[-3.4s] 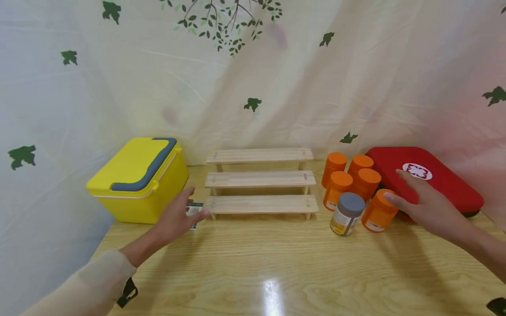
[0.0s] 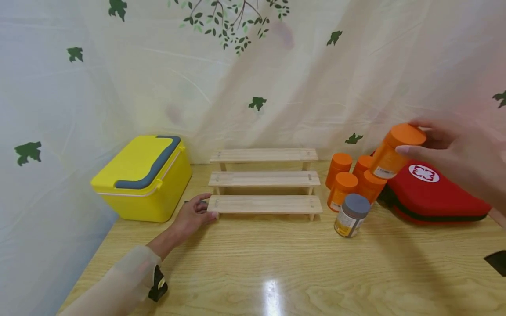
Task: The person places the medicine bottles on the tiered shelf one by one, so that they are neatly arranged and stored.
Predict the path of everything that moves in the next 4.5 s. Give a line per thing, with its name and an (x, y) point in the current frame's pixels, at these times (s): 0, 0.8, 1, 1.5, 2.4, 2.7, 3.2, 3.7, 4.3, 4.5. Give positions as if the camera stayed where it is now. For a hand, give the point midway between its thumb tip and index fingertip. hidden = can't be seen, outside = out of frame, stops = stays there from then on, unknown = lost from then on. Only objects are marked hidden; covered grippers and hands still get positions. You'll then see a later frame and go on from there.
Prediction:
orange medicine bottle: (396, 151) (312, 129) (293, 128) (256, 134) (231, 137) stops
right hand: (399, 139) (314, 111) (294, 112) (253, 121) (227, 124) (225, 128) (228, 125) (258, 113) (308, 136) (328, 150)

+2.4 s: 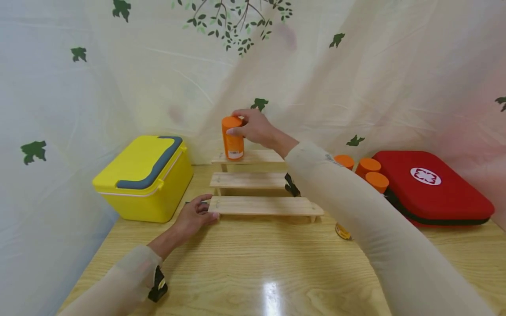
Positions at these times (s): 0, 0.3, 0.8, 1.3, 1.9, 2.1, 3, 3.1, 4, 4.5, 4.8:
gray-capped medicine bottle: (343, 232) (343, 232) (343, 232) (343, 232) (343, 232) (343, 232) (343, 232) (343, 232) (355, 219) (357, 220) (354, 212)
right hand: (229, 125) (227, 129) (229, 126) (260, 115) (310, 138) (330, 152) (363, 198) (361, 203) (356, 206) (357, 206) (356, 199)

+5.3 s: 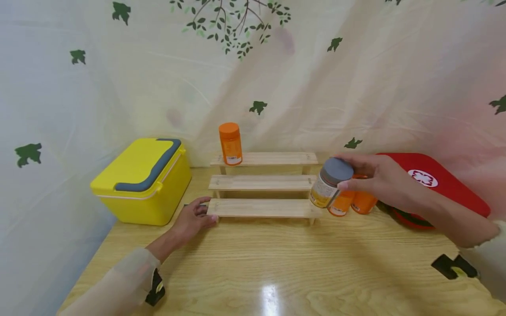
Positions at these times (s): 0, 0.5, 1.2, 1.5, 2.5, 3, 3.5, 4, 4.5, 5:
gray-capped medicine bottle: (330, 183) (295, 148) (271, 143) (267, 143) stops
orange medicine bottle: (364, 200) (364, 200) (364, 200) (364, 200) (364, 200) (364, 200) (364, 200) (364, 200) (364, 200) (372, 192)
right hand: (334, 169) (298, 133) (268, 130) (265, 130) (278, 126) (327, 157) (375, 173) (390, 181) (375, 182) (370, 182)

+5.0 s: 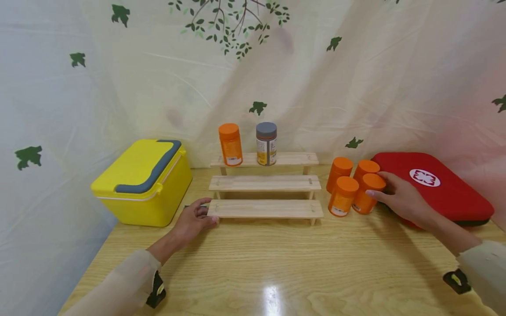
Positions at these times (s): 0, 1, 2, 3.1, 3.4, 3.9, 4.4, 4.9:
orange medicine bottle: (368, 194) (386, 190) (352, 141) (306, 141) (303, 142) stops
right hand: (371, 182) (392, 178) (356, 128) (307, 126) (304, 129) (300, 130) (302, 129) (318, 124)

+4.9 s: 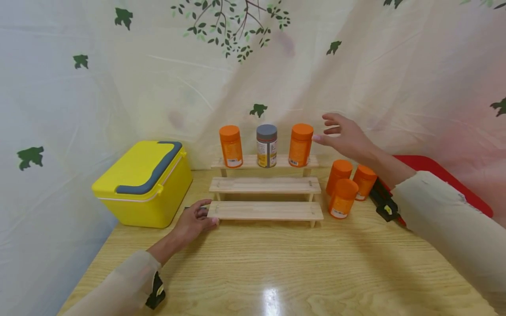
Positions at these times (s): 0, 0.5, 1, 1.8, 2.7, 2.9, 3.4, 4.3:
orange medicine bottle: (343, 198) (343, 198) (343, 198) (343, 198) (343, 199) (342, 198) (351, 189) (315, 165)
right hand: (318, 126) (338, 146) (356, 166) (348, 189) (345, 189) (345, 188) (354, 180) (318, 155)

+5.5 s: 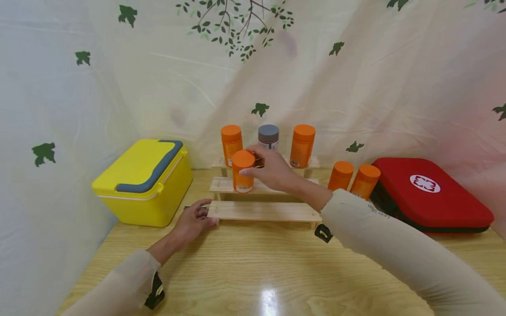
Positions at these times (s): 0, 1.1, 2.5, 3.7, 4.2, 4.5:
right hand: (242, 162) (233, 159) (246, 161) (364, 175) (376, 163) (370, 165)

